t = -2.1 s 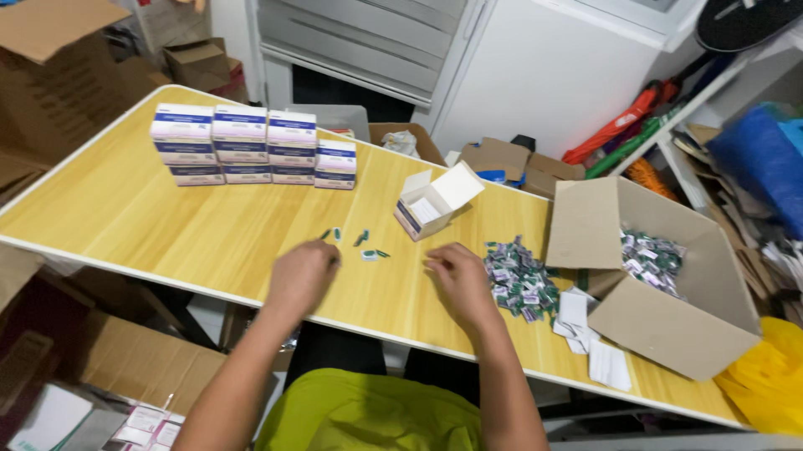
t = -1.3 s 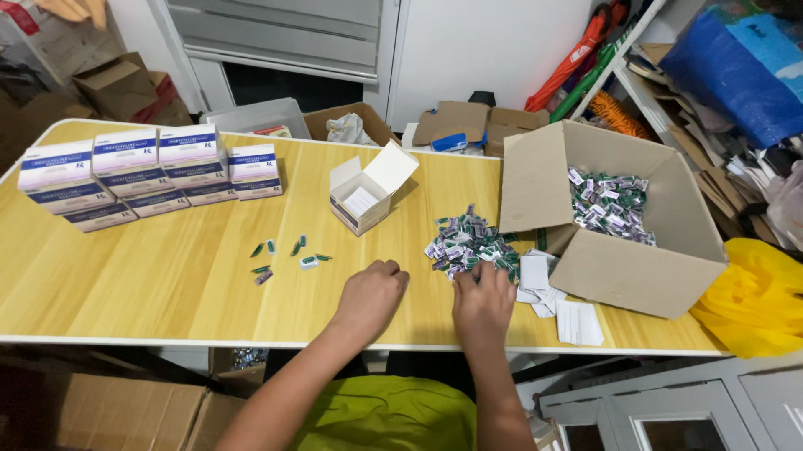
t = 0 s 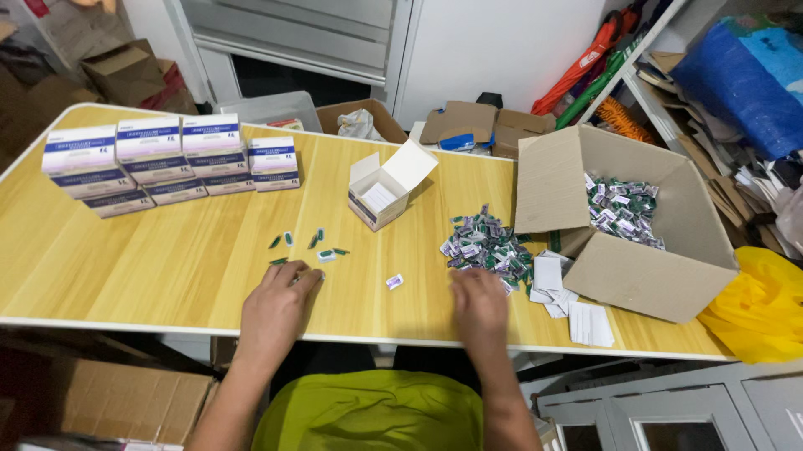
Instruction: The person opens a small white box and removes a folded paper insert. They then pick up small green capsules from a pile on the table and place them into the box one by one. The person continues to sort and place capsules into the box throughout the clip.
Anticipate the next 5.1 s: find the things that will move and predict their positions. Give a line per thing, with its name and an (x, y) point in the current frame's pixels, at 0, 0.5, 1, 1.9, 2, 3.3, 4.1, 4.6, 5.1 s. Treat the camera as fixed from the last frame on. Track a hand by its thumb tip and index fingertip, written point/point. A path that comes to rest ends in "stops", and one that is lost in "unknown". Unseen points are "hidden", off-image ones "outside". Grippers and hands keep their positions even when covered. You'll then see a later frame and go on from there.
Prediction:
green capsule sachet: hidden hidden (429, 294) (409, 299) stops
green capsule sachet: hidden hidden hidden (456, 296) (435, 294) (405, 256) stops
left hand: (315, 285)/(315, 276) (388, 297)/(392, 279) (417, 303)/(410, 280) (391, 287)/(394, 265) (390, 286)/(395, 266) (392, 291)/(399, 272) (394, 286)/(401, 267) (393, 287)/(400, 266) (383, 294)/(393, 276)
right hand: (455, 284)/(453, 274) (448, 296)/(444, 283) (440, 306)/(440, 297) (457, 302)/(460, 296) (436, 298)/(439, 293) (417, 292)/(418, 279) (414, 292)/(416, 279) (414, 291)/(415, 279) (417, 297)/(419, 287)

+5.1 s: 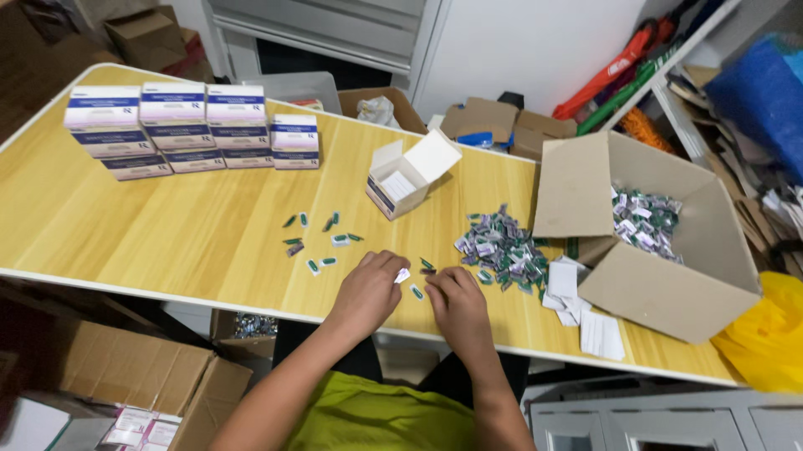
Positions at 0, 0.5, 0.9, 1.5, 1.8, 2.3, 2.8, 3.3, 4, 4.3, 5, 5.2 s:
purple and white sachet: (401, 276) (390, 282) (392, 282) (388, 277) (412, 261) stops
green capsule sachet: (340, 239) (340, 239) (340, 239) (340, 239) (340, 239) (360, 253) hidden hidden hidden hidden hidden hidden
purple sachet: (295, 249) (295, 249) (295, 249) (295, 249) (295, 249) (295, 249) (295, 249) (295, 249) (291, 251) (284, 250) (269, 246) (269, 246)
left hand: (394, 284)/(405, 266) (390, 295)/(396, 263) (384, 281)/(387, 255) (355, 259)/(366, 247) (292, 239)/(299, 228) (277, 236)/(279, 218) (272, 237)/(272, 220) (267, 231)/(271, 217) (288, 255)/(290, 234) (268, 248)/(264, 224) (312, 277)/(325, 272) (301, 257)/(304, 254)
right hand: (428, 289)/(430, 279) (423, 272)/(424, 259) (428, 292)/(430, 282) (396, 278)/(394, 270) (414, 254)/(414, 245) (361, 253)/(358, 251) (329, 233)/(329, 230) (297, 227)/(282, 219) (311, 219)/(308, 208) (316, 229)/(311, 225) (368, 213)/(361, 206) (376, 234)/(373, 231)

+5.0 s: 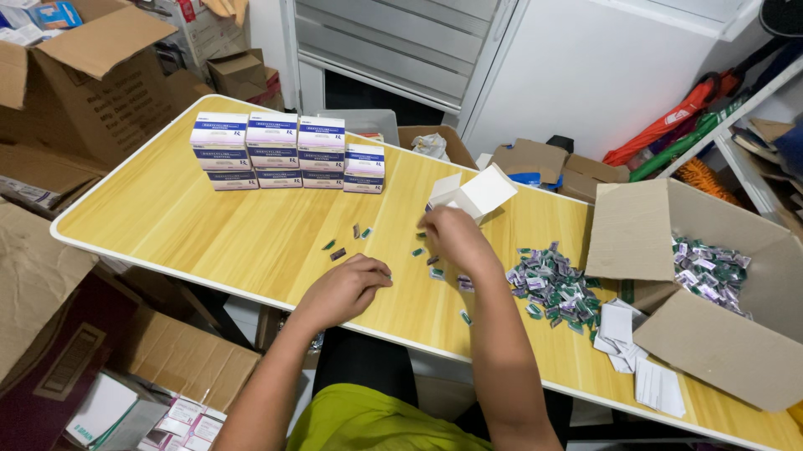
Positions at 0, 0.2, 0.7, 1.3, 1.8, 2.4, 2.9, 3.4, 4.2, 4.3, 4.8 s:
purple and white sachet: (465, 283) (465, 283) (465, 283) (465, 283) (465, 283) (465, 283) (465, 283) (465, 283) (465, 283) (472, 283) (432, 245)
left hand: (375, 287)/(386, 284) (366, 267)/(368, 265) (355, 261)/(354, 257) (360, 264)/(358, 259) (352, 258)/(354, 253) (341, 248)/(345, 237) (373, 236)/(382, 232) (342, 218)/(347, 216) (468, 325)/(454, 270) (476, 322)/(458, 276) (430, 249)/(429, 252)
right hand: (430, 233)/(423, 226) (434, 253)/(430, 250) (373, 249)/(372, 249) (453, 227)/(449, 212) (434, 235)/(425, 225) (404, 228)/(403, 223) (397, 240)/(394, 238) (399, 242)/(395, 238) (476, 301)/(469, 252) (475, 299)/(468, 256) (441, 251)/(444, 247)

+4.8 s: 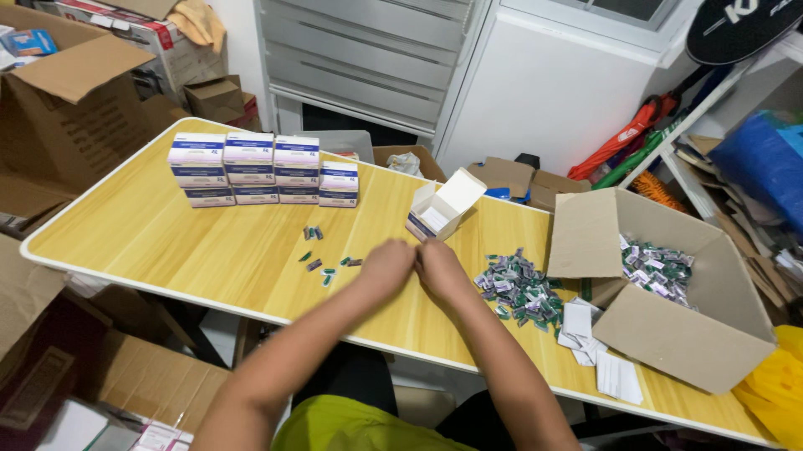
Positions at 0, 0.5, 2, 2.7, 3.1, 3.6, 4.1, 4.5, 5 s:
purple and white sachet: (406, 256) (372, 225) (362, 228) stops
left hand: (404, 261)/(404, 264) (345, 222)/(347, 211) (300, 249)/(297, 243) (316, 244)/(320, 241) (285, 263)/(286, 260) (322, 272)/(324, 273) (293, 272)/(292, 268) (277, 263)/(275, 255) (269, 246)/(265, 244)
right hand: (414, 262)/(417, 258) (375, 231)/(377, 220) (368, 233)/(369, 229) (365, 236)/(365, 230) (357, 240)/(357, 234) (356, 240)/(357, 233) (356, 240)/(355, 235) (360, 241)/(359, 237) (363, 238)/(363, 235)

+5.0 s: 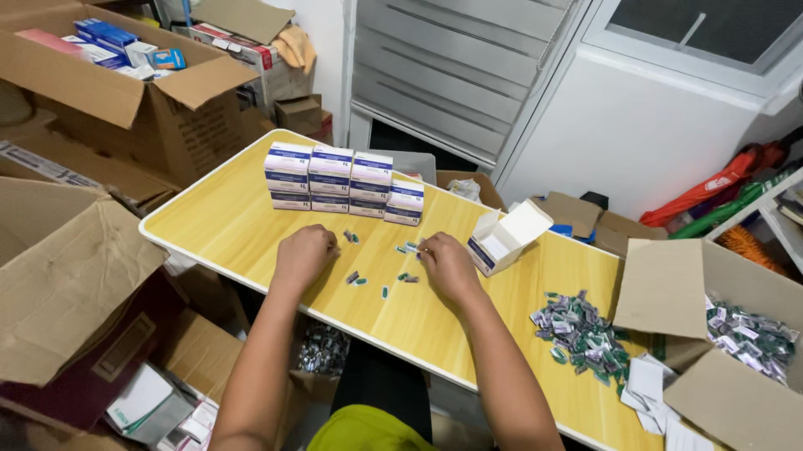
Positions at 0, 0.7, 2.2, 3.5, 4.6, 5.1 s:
left hand: (334, 253)/(331, 251) (364, 293)/(359, 270) (382, 304)/(387, 299) (379, 297)/(386, 277) unknown
right hand: (423, 259)/(422, 255) (424, 257)/(422, 252) (375, 243)/(374, 236) (422, 260)/(421, 253) (413, 251)/(410, 243) (418, 250)/(415, 244)

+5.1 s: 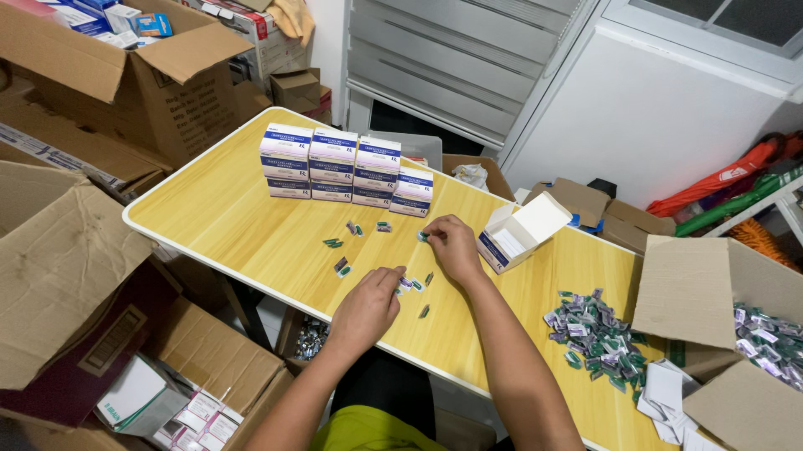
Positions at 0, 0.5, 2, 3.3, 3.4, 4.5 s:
left hand: (392, 295)/(400, 269) (396, 291)/(402, 275) (396, 294)/(401, 278) (397, 294)/(398, 286) (396, 292)/(398, 284) (372, 230)/(370, 222)
right hand: (431, 239)/(427, 232) (407, 235)/(405, 232) (355, 232)/(353, 224) (382, 238)/(376, 228) (418, 234)/(411, 224) (425, 242)/(419, 234)

